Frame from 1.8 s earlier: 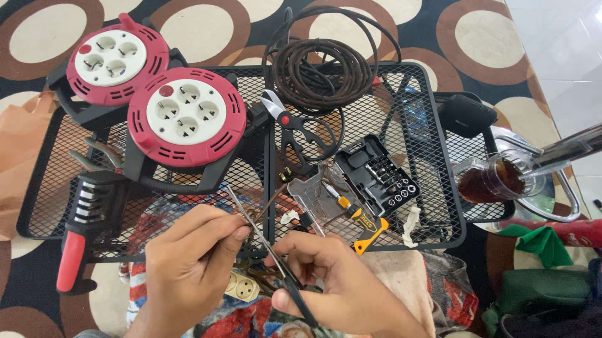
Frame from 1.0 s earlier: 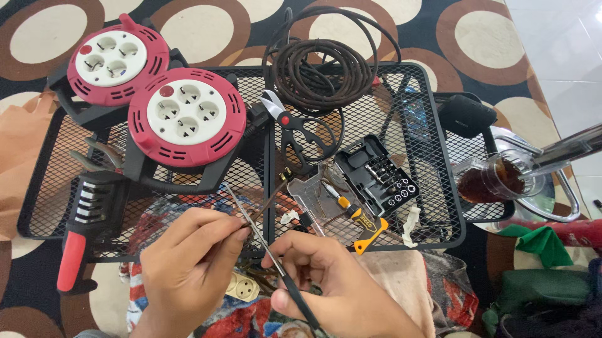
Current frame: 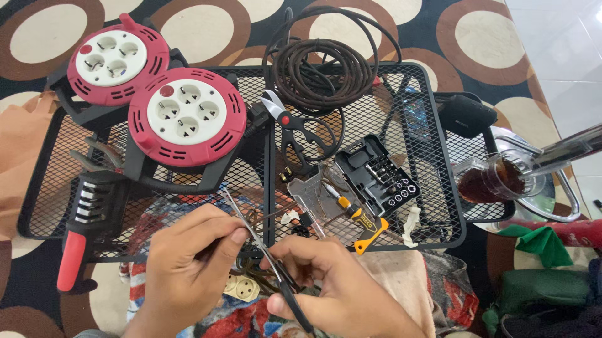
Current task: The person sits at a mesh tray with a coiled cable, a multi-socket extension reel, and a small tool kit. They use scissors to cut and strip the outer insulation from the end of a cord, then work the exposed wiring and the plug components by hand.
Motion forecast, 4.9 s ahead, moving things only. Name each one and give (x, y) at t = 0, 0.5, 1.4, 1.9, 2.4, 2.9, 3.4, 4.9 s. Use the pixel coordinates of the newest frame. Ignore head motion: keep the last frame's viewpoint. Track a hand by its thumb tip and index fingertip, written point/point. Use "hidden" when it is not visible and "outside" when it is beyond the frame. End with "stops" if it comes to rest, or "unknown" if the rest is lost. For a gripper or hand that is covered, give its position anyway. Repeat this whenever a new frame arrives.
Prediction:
small black-handled scissors: (269, 259) (270, 260) (255, 192) stops
thin brown electrical cord: (246, 225) (243, 225) (207, 222) (260, 235) (260, 257) (266, 253) (259, 264) (258, 259)
left hand: (240, 231)/(241, 227) (236, 229)/(237, 228) (205, 230)/(197, 226) (252, 245)/(250, 240) (252, 260)/(257, 261) (258, 262)/(260, 251) (257, 275)/(253, 266) (249, 264)/(246, 253)
right hand: (267, 308)/(267, 273) (270, 310)/(265, 268) (263, 201)/(259, 192) (268, 244)/(268, 233) (271, 260)/(274, 249) (272, 251)/(278, 243) (262, 272)/(268, 262) (267, 269)/(268, 257)

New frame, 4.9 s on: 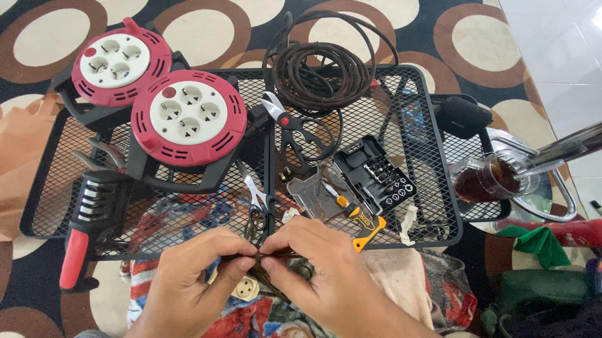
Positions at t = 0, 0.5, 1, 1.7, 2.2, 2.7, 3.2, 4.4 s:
thin brown electrical cord: (259, 256) (262, 255) (262, 273) (266, 256) (259, 258) (259, 265) (256, 272) (265, 258)
left hand: (249, 261)/(247, 250) (248, 255)/(253, 246) (251, 267)/(258, 264) (259, 255)/(264, 253) (262, 263)/(259, 264) (259, 259)/(250, 241) (261, 264)/(254, 264) (268, 265)/(258, 250)
right hand: (267, 266)/(268, 254) (276, 266)/(275, 253) (274, 274)/(277, 264) (269, 256)/(270, 241) (253, 286)/(261, 252) (255, 274)/(261, 256) (254, 280)/(258, 266) (266, 266)/(272, 254)

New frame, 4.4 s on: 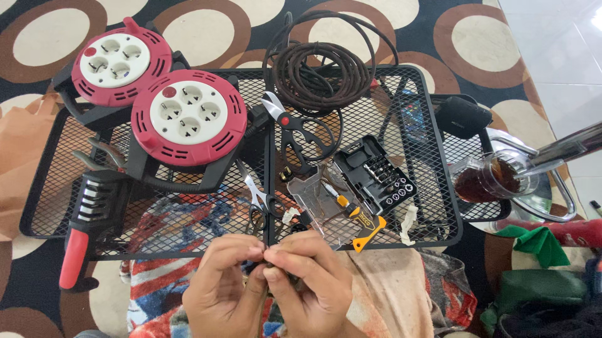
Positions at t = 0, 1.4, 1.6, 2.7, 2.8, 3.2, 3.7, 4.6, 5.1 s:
small black-handled scissors: (256, 195) (256, 195) (256, 195) (256, 195) (256, 195) (257, 195) (251, 187) (262, 199) (248, 245)
thin brown electrical cord: (265, 258) (255, 280) (255, 277) (245, 298) (247, 299) (149, 239) (169, 251) (219, 250) (249, 247)
left hand: (268, 264)/(258, 250) (248, 275)/(249, 279) (248, 272)/(251, 276) (240, 292)/(241, 300) (238, 283)/(239, 291) (142, 229)/(156, 231) (163, 244)/(180, 247) (215, 224)/(227, 225) (240, 248)/(251, 245)
right hand: (266, 266)/(272, 254) (261, 270)/(272, 263) (259, 267)/(264, 261) (259, 300)/(263, 290) (258, 288)/(263, 278) (259, 223)/(265, 211) (267, 217)/(263, 207) (283, 224)/(278, 201) (262, 275)/(252, 248)

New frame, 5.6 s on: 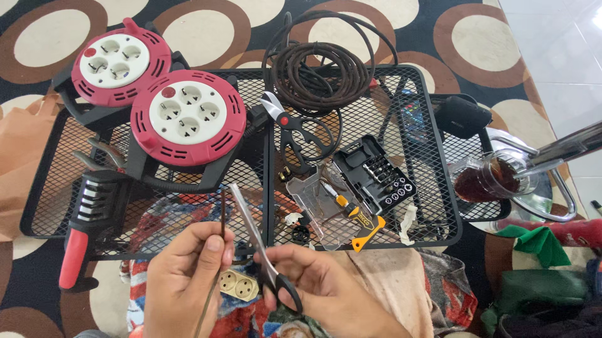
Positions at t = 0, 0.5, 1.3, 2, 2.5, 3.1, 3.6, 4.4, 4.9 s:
small black-handled scissors: (263, 258) (275, 260) (253, 275) (249, 269) (251, 270) (255, 274) (254, 270) (253, 265) (251, 266)
thin brown electrical cord: (222, 239) (227, 240) (231, 254) (231, 252) (232, 252) (232, 250) (235, 248) stops
left hand: (218, 240)/(230, 233) (220, 236)/(226, 230) (217, 250)/(227, 265) (218, 249)/(233, 258) (222, 249)/(231, 258) (224, 256)/(227, 253) (223, 256)/(227, 250) (229, 261)/(234, 253) (227, 262)/(230, 255)
right hand: (276, 296)/(258, 260) (282, 313)/(285, 258) (269, 327)/(267, 276) (262, 325)/(262, 274) (261, 325)/(263, 285) (267, 327)/(266, 282) (264, 325)/(267, 283) (264, 325)/(266, 280) (262, 324)/(265, 278)

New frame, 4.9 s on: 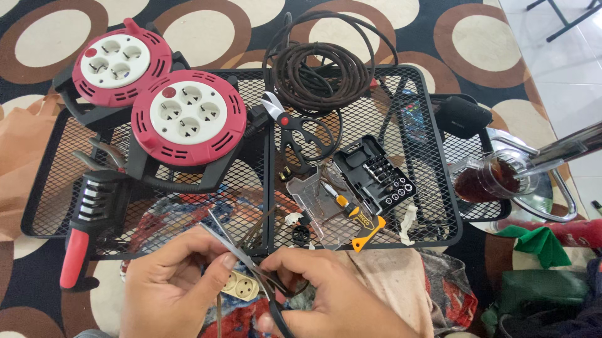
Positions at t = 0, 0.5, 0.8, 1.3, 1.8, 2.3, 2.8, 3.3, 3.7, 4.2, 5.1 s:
small black-handled scissors: (251, 266) (254, 267) (254, 268) (254, 266) (254, 267) (255, 266) (255, 266) (255, 267) (256, 267) (261, 275) (262, 189)
thin brown electrical cord: (238, 249) (243, 250) (240, 250) (244, 252) (242, 250) (244, 252) (244, 253) (244, 253) (243, 251) (240, 252) (185, 222)
left hand: (227, 262)/(230, 255) (234, 260)/(236, 253) (229, 260)/(231, 255) (236, 265)/(236, 258) (233, 261)/(234, 256) (234, 262)/(236, 258) (234, 262)/(238, 257) (234, 263)/(237, 251) (232, 259)/(235, 258) (229, 257)/(234, 255) (177, 228)/(181, 223)
right hand: (262, 324)/(265, 278) (264, 327)/(269, 281) (264, 328)/(269, 281) (266, 333)/(269, 279) (265, 333)/(270, 279) (268, 335)/(273, 279) (264, 336)/(267, 275) (269, 330)/(269, 277) (266, 334)/(269, 280) (274, 326)/(270, 293) (260, 215)/(268, 216)

